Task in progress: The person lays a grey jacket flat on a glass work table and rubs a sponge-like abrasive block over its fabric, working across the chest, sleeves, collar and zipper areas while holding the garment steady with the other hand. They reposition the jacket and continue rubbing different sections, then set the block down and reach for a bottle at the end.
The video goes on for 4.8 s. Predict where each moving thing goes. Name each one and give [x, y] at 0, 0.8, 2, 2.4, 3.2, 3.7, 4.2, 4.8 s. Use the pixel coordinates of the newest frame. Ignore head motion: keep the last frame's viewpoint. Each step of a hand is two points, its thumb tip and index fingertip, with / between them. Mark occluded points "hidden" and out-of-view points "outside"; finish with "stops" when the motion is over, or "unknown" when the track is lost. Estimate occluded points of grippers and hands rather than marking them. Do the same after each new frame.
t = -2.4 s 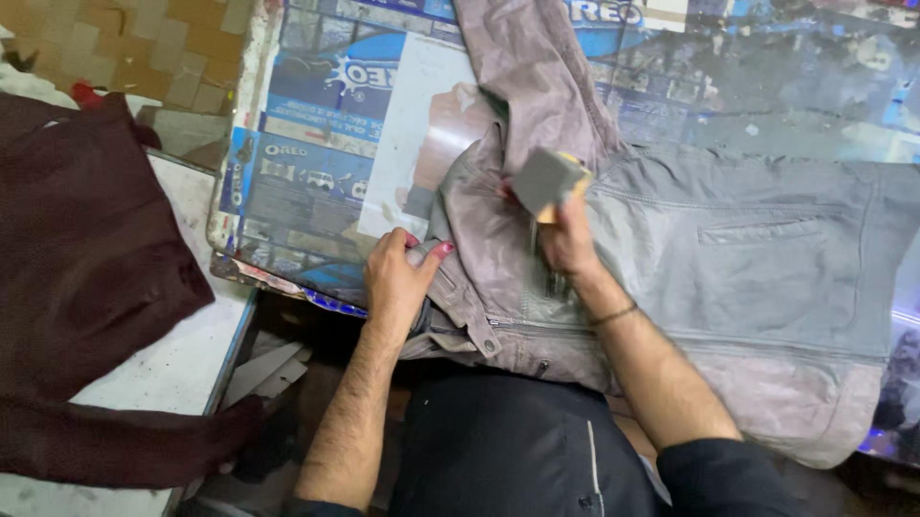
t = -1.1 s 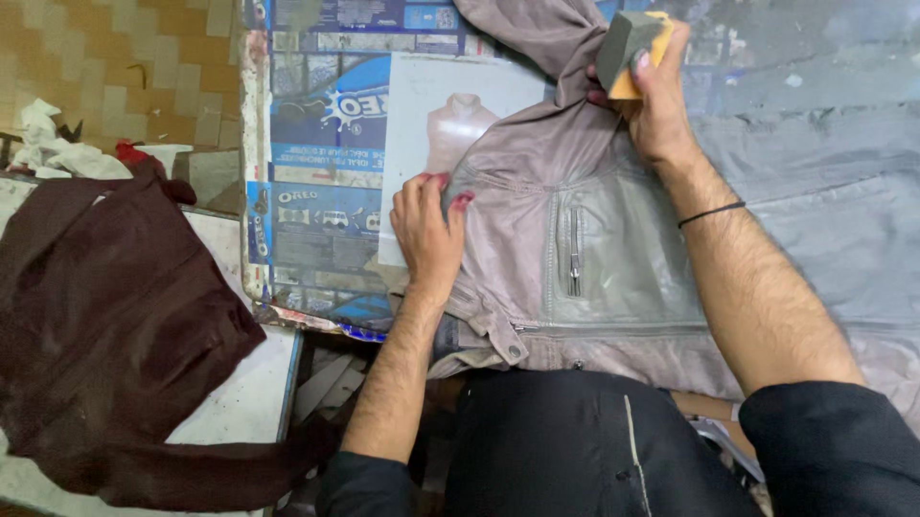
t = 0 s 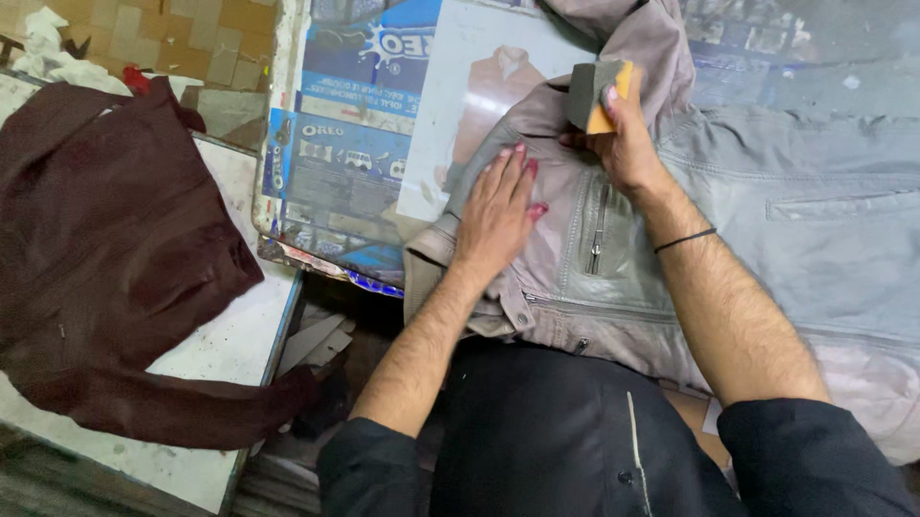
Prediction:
grey and mauve leather jacket: [676, 230] [772, 152] [890, 181] [876, 209] [657, 214] [546, 188] [523, 126] [516, 87]
yellow sponge with grey face: [599, 96] outside outside outside [671, 294] [541, 273] [455, 130] [458, 95]
left hand: [545, 209]/[538, 168] [706, 144]/[699, 96] [857, 177]/[848, 124] [803, 208]/[818, 150] [530, 194]/[528, 160] [408, 143]/[421, 112] [402, 115]/[419, 20] [401, 95]/outside
right hand: [614, 90]/[592, 73] outside outside outside [701, 315]/[678, 278] [557, 292]/[567, 271] [443, 131]/[461, 114] [446, 100]/[449, 93]

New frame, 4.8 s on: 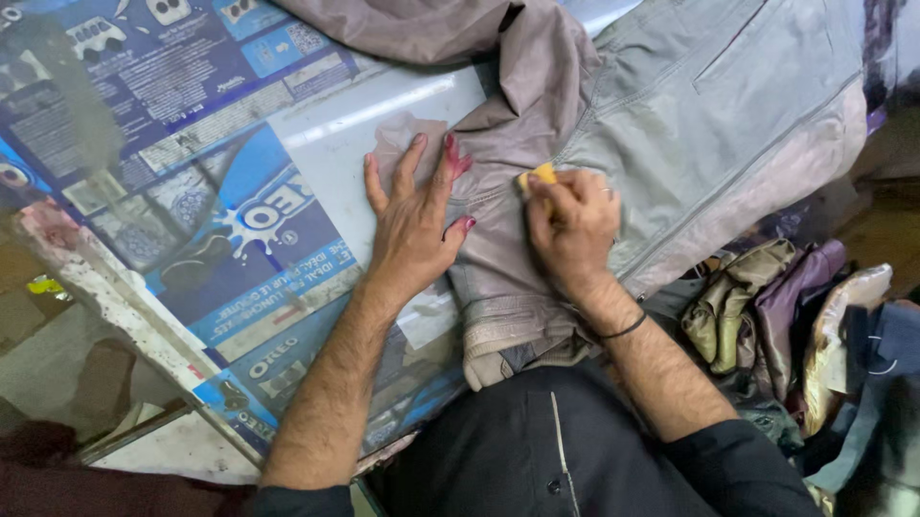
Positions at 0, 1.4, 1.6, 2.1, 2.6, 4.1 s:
grey and mauve leather jacket: [640, 144] [662, 141] [665, 142] [663, 164] [661, 172] [675, 175]
yellow sponge with grey face: [539, 181] [586, 172] [612, 201] [517, 193] [497, 210] [565, 191]
left hand: [474, 222]/[450, 136] [485, 229]/[467, 155] [481, 208]/[440, 142] [466, 188]/[435, 127] [468, 188]/[423, 124] [464, 196]/[431, 142]
right hand: [527, 193]/[529, 186] [576, 192]/[576, 179] [598, 207]/[620, 185] [510, 203]/[513, 202] [491, 224]/[495, 210] [554, 204]/[557, 195]

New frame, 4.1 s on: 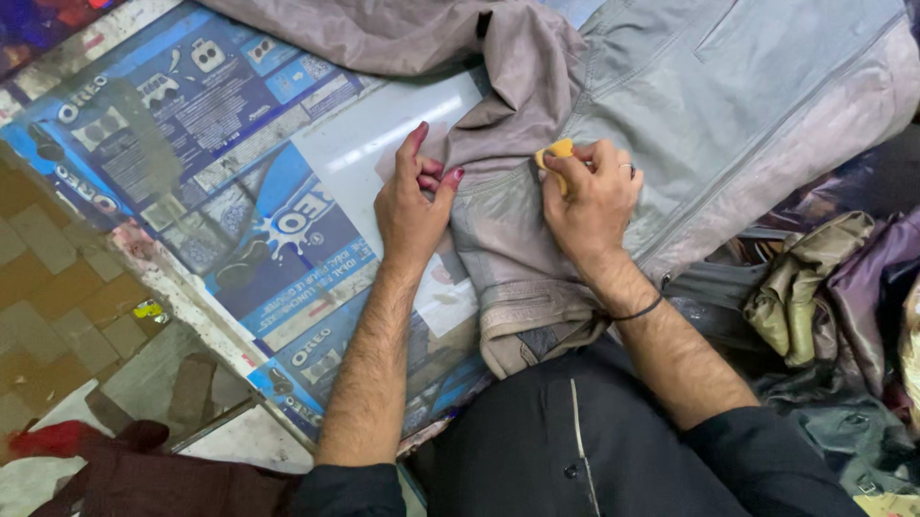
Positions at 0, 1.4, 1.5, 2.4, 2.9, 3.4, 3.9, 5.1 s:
grey and mauve leather jacket: [661, 129] [694, 152] [704, 157] [698, 167] [695, 166] [692, 164] [701, 169] [734, 158]
yellow sponge with grey face: [555, 159] [534, 254] [538, 214] [553, 222] [536, 200] [555, 224] [564, 189] [634, 173]
left hand: [459, 175]/[421, 127] [532, 315]/[526, 292] [536, 316]/[532, 293] [531, 319]/[522, 292] [531, 318]/[520, 291] [529, 316]/[520, 292] [531, 317]/[522, 293] [618, 348]/[591, 300]
right hand: [546, 174]/[547, 164] [537, 262]/[522, 258] [536, 243]/[532, 236] [541, 246]/[540, 237] [521, 223]/[522, 216] [545, 247]/[540, 240] [556, 209]/[558, 200] [618, 195]/[620, 185]

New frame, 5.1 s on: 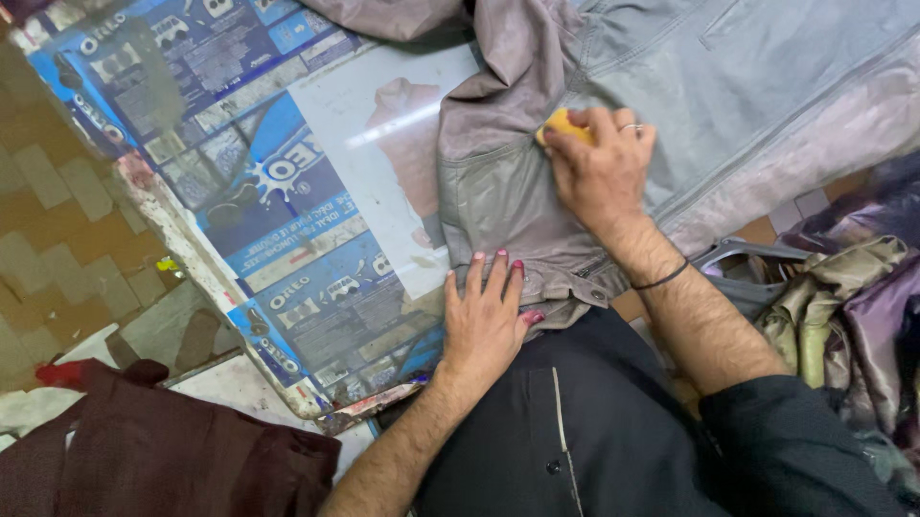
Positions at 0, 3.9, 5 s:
grey and mauve leather jacket: [668, 122] outside [770, 98]
yellow sponge with grey face: [562, 129] hidden outside
left hand: [538, 317]/[516, 263] [668, 201]/[647, 209] [534, 242]/[551, 230]

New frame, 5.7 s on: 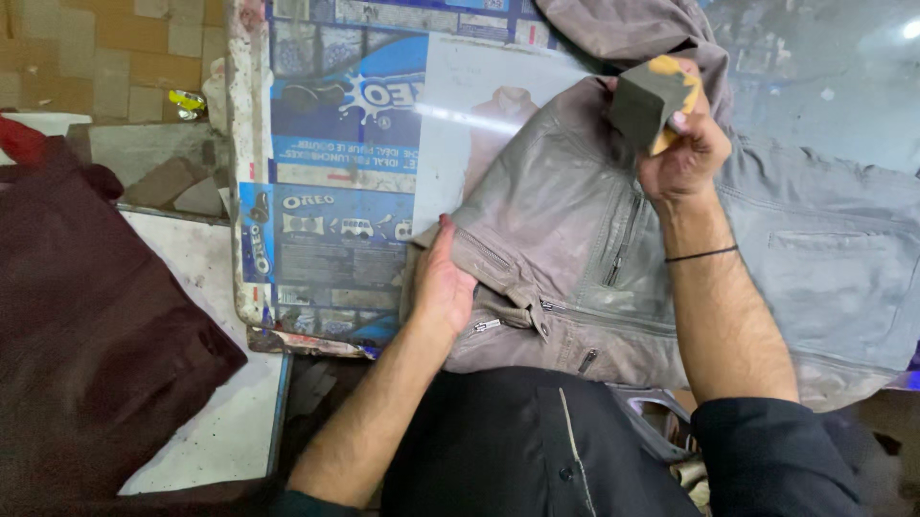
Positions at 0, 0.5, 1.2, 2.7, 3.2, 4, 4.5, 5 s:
grey and mauve leather jacket: [668, 244] [683, 225] [690, 242] [709, 216] [721, 198] [727, 198] [730, 205] [722, 214]
yellow sponge with grey face: [655, 105] [580, 220] [541, 200] [567, 190] [539, 204] [520, 192] [619, 177] [578, 250]
left hand: [447, 217]/[464, 209] [439, 232]/[463, 227] [436, 237]/[447, 225] [465, 225]/[473, 218] [479, 222]/[479, 211] [477, 229]/[474, 213] [537, 245]/[500, 227] [530, 266]/[484, 224]
right hand: [677, 124]/[655, 69] [589, 240]/[606, 195] [523, 225]/[519, 209] [567, 223]/[554, 205] [557, 223]/[537, 219] [540, 211]/[524, 207] [615, 212]/[611, 189] [595, 265]/[578, 253]

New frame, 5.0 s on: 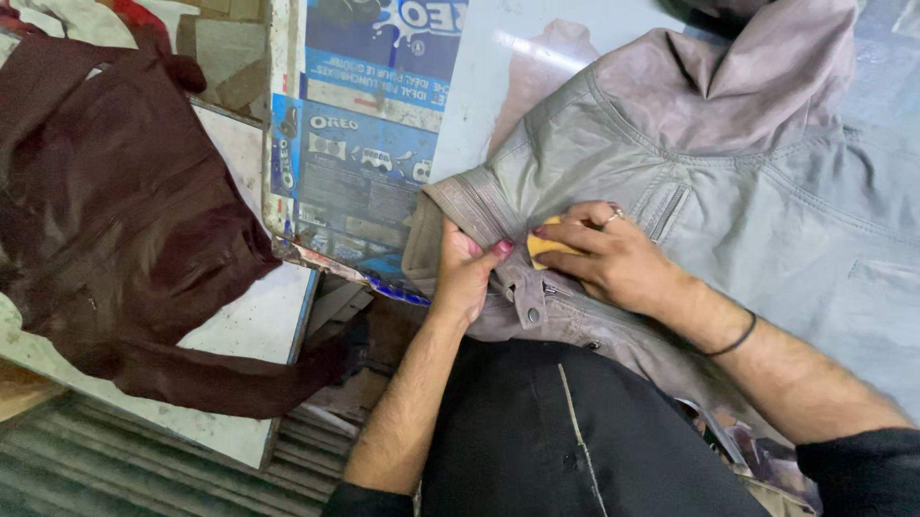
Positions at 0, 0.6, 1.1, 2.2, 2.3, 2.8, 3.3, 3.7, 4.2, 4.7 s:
grey and mauve leather jacket: [740, 237] [736, 242] [750, 258] [741, 260] [740, 263] [744, 274] [730, 274] [709, 273] [698, 275] [699, 277]
yellow sponge with grey face: [548, 243] [528, 245] [648, 268] [553, 303] [542, 278] [646, 300] [559, 311] [530, 298] [527, 294] [570, 211]
left hand: [510, 246]/[474, 191] [504, 249]/[466, 190] [531, 285]/[460, 230] [513, 278]/[455, 222] [513, 279]/[456, 223] [515, 283]/[466, 242] [511, 292]/[477, 247] [491, 292]/[461, 245] [479, 291]/[446, 245] [478, 289]/[444, 244]
right hand: [564, 263]/[544, 246] [561, 266]/[532, 252] [650, 288]/[662, 250] [567, 318]/[541, 309] [560, 303]/[535, 293] [625, 321]/[627, 299] [568, 338]/[552, 317] [535, 327]/[521, 306] [545, 321]/[527, 296] [568, 257]/[545, 238]

